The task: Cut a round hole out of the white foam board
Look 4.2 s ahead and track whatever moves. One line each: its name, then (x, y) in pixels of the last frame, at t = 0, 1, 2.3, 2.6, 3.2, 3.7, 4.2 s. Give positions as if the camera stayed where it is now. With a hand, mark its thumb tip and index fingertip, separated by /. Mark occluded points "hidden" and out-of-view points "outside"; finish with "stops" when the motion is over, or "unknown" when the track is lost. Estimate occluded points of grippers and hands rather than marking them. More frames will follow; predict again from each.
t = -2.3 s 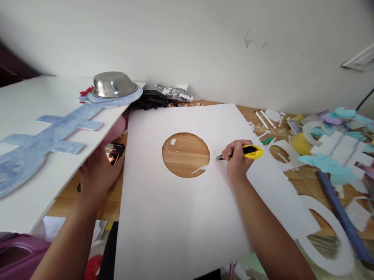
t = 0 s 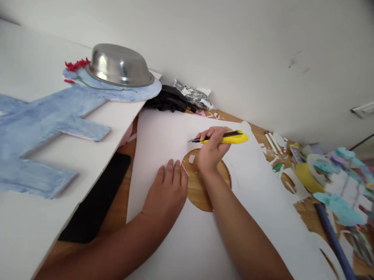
yellow utility knife: (221, 138) (213, 139) (207, 136) (206, 135) (210, 130) stops
left hand: (176, 182)/(184, 169) (202, 209)/(205, 203) (199, 205)/(204, 199) stops
right hand: (223, 125)/(216, 133) (215, 127)/(208, 136) (201, 125)/(204, 134) (202, 126)/(203, 132) (193, 123)/(197, 139) (194, 124)/(199, 139) (197, 123)/(198, 138)

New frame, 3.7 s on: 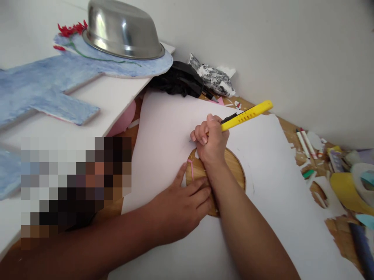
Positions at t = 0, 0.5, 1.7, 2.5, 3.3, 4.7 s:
yellow utility knife: (233, 122) (233, 122) (233, 123) (227, 121) (221, 119) (227, 123)
right hand: (208, 112)/(213, 132) (214, 110)/(212, 131) (208, 121)/(208, 135) (203, 117)/(201, 133) (194, 123)/(194, 137) (204, 122)/(204, 137)

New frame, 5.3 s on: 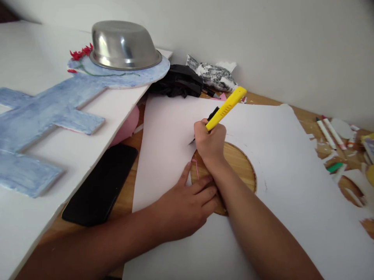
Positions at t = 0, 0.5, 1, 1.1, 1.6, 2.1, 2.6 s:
yellow utility knife: (218, 117) (223, 121) (220, 120) (218, 120) (219, 122) (212, 123) (219, 125)
right hand: (198, 124)/(202, 136) (203, 126)/(199, 137) (200, 126)/(197, 138) (197, 127)/(197, 139) (198, 129)/(196, 141) (190, 132)/(192, 144) (197, 131)/(196, 143)

